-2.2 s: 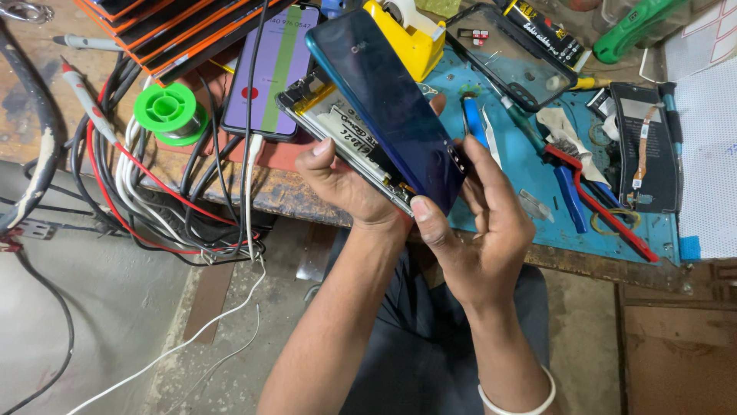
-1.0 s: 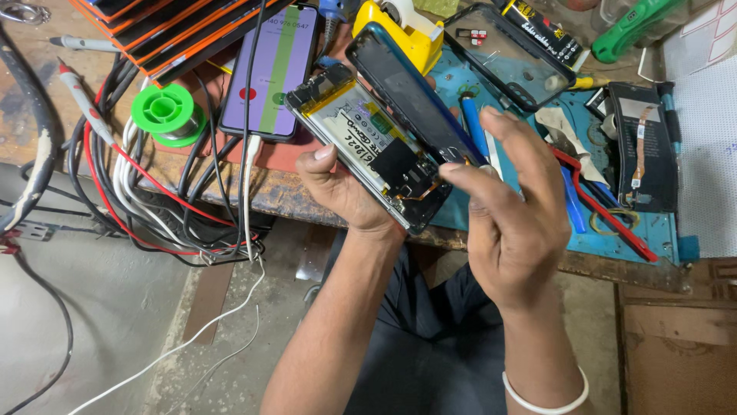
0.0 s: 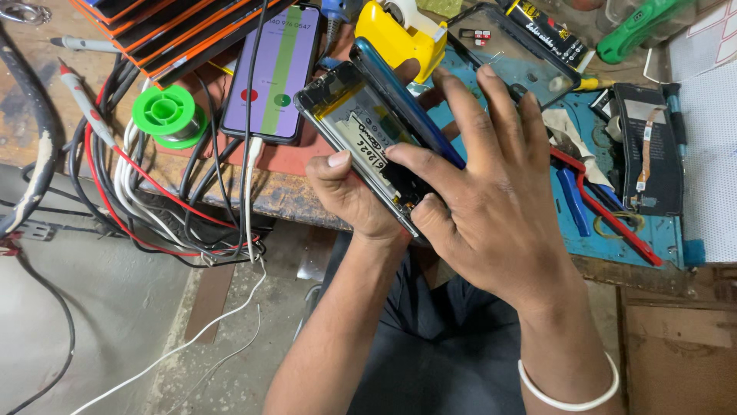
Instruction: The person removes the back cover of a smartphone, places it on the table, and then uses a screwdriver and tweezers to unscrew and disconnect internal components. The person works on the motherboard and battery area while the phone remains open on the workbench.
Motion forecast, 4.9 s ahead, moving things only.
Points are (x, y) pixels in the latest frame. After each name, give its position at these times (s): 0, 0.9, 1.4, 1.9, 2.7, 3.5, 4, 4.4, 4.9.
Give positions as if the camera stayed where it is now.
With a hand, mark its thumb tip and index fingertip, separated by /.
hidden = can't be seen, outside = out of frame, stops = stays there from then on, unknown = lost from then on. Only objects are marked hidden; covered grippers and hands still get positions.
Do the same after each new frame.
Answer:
opened smartphone body with battery: (359, 138) (368, 145) (369, 143) (338, 185) (462, 269) (423, 205) (423, 200) (414, 196) (411, 175)
blue phone back cover: (405, 101) (434, 92) (413, 118) (362, 158) (427, 195) (417, 163) (414, 159) (408, 158) (424, 111)
left hand: (342, 155)/(368, 64) (334, 151)/(371, 78) (335, 149)/(384, 77) (297, 177)/(282, 106) (443, 240)/(463, 262) (419, 209)/(432, 103) (412, 223)/(403, 115) (370, 187)/(390, 88) (327, 123)/(326, 55)
right hand: (419, 193)/(403, 151) (428, 214)/(438, 163) (422, 219)/(420, 185) (436, 232)/(463, 215) (530, 225)/(494, 180) (452, 225)/(452, 157) (449, 225)/(449, 140) (453, 208)/(453, 152) (482, 125)/(491, 91)

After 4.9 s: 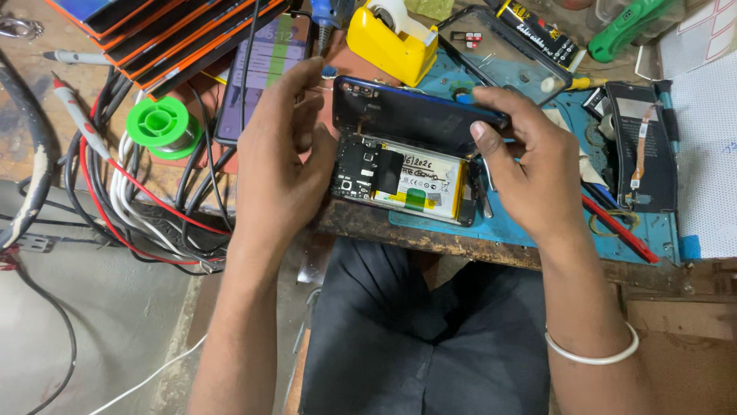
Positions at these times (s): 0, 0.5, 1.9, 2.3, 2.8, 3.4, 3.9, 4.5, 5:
left hand: (318, 133)/(313, 67) (391, 214)/(356, 137) (366, 175)/(351, 152) (375, 176)/(350, 151) (357, 159)/(345, 128) (359, 159)/(344, 137) (364, 163)/(347, 147) (368, 170)/(348, 148) (368, 169)/(350, 151)
right hand: (472, 129)/(479, 94) (470, 121)/(494, 67) (448, 173)/(462, 93) (480, 174)/(508, 126) (563, 172)/(573, 166) (555, 183)/(558, 173) (560, 179)/(564, 175) (610, 197)/(616, 192) (622, 222)/(643, 215)

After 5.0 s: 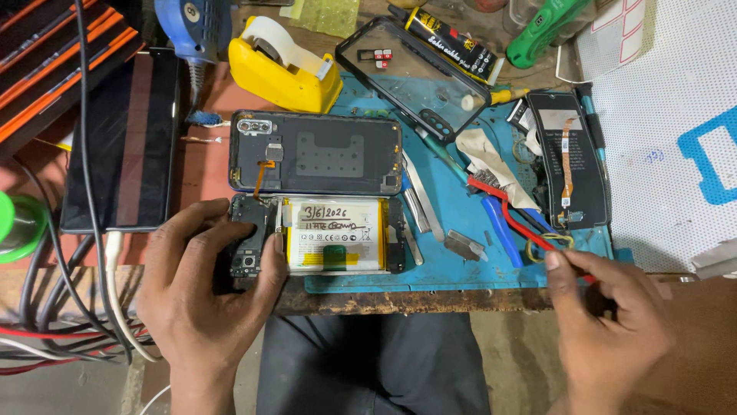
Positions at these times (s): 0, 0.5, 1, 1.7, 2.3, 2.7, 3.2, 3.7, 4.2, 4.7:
green precision screwdriver: (443, 157) (442, 163) (467, 161) (287, 148) (362, 159) (582, 172) (548, 141) (289, 146) (457, 164) (397, 247)
red-handled brush: (521, 228) (593, 270) (536, 166) stops
left hand: (269, 240)/(239, 226) (260, 244)/(240, 231) (260, 241)/(241, 236) (296, 266)/(234, 243) (317, 240)/(289, 201) (474, 232)/(472, 225) (431, 235)/(436, 201) (302, 253)/(229, 234) (297, 247)/(219, 228) (263, 237)/(230, 224)
right hand: (555, 257)/(575, 249) (455, 188)/(467, 159) (472, 177)/(487, 159) (289, 156)/(325, 101) (379, 161)/(433, 109) (623, 174)/(600, 163) (555, 162)/(554, 138) (281, 174)/(313, 108) (425, 183)/(559, 128) (383, 252)/(443, 235)

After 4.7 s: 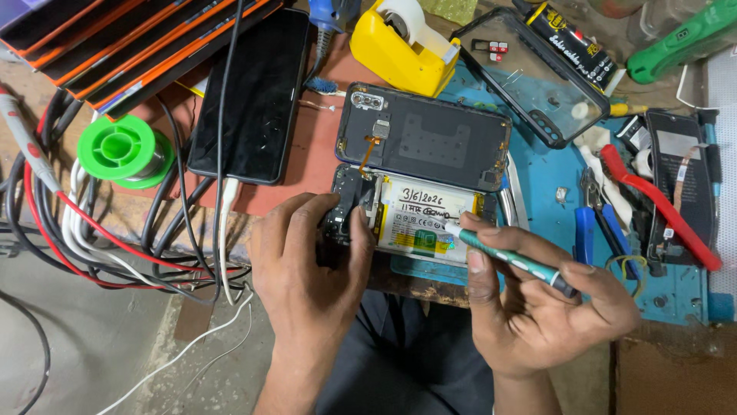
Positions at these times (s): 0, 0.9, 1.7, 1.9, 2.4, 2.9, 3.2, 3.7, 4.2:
green precision screwdriver: (507, 256) (451, 194) (440, 187) (457, 175) (432, 193) (427, 190) (422, 187) (362, 198) (352, 168)
right hand: (479, 257)/(572, 256) (399, 209)/(453, 189) (405, 191)/(441, 183) (402, 193)/(448, 181) (396, 200)/(436, 190) (397, 198)/(436, 188) (400, 201)/(436, 190) (397, 208)/(405, 201) (382, 211)/(384, 156)

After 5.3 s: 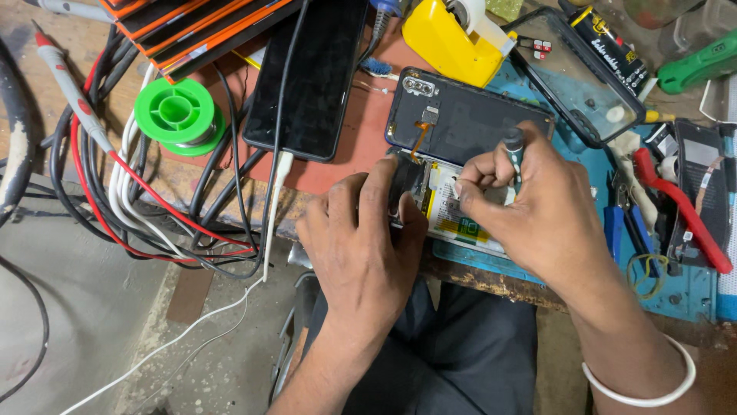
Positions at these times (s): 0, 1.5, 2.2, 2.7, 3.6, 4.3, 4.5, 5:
green precision screwdriver: (515, 156) (551, 199) (599, 200) (508, 130) (495, 125) (499, 117) (498, 123) (495, 124)
left hand: (408, 202)/(388, 160) (407, 204)/(379, 153) (434, 234)/(425, 203) (432, 239)/(429, 208) (432, 240)/(427, 207) (412, 216)/(400, 199) (411, 216)/(398, 201) (405, 216)/(392, 206)
right hand: (459, 183)/(505, 175) (505, 206)/(533, 203) (552, 186)/(589, 159) (503, 133)/(583, 96) (470, 143)/(551, 92) (483, 135)/(560, 82) (476, 142)/(564, 77) (472, 142)/(554, 85)

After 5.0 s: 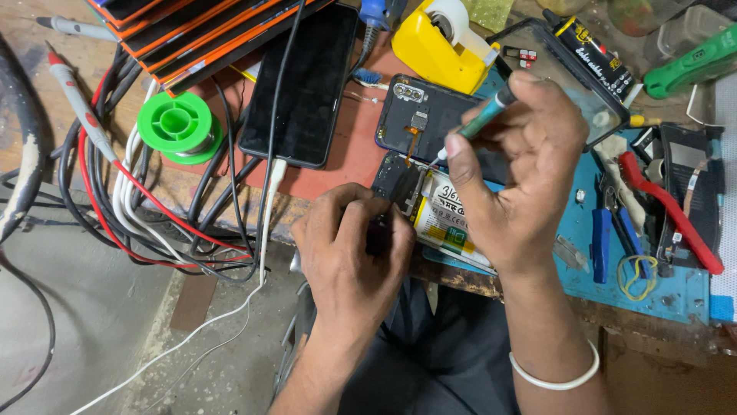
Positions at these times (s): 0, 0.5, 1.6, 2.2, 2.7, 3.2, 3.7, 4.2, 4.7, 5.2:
green precision screwdriver: (474, 126) (476, 116) (547, 121) (464, 153) (557, 149) (512, 182) (512, 176) (512, 148) (488, 103) (572, 178)
left hand: (396, 215)/(383, 205) (397, 214)/(383, 204) (421, 235)/(407, 212) (419, 233)/(406, 210) (394, 204)/(409, 155) (401, 206)/(411, 162) (402, 201)/(411, 164) (400, 196)/(409, 164) (398, 197)/(405, 166) (398, 195)/(404, 145)
right hand: (456, 143)/(525, 88) (445, 145)/(539, 75) (491, 120)/(507, 120) (414, 164)/(459, 158) (527, 143)/(532, 139) (485, 172)/(485, 168) (485, 168)/(482, 158) (495, 136)/(485, 138) (479, 86)/(469, 104) (558, 185)/(589, 169)

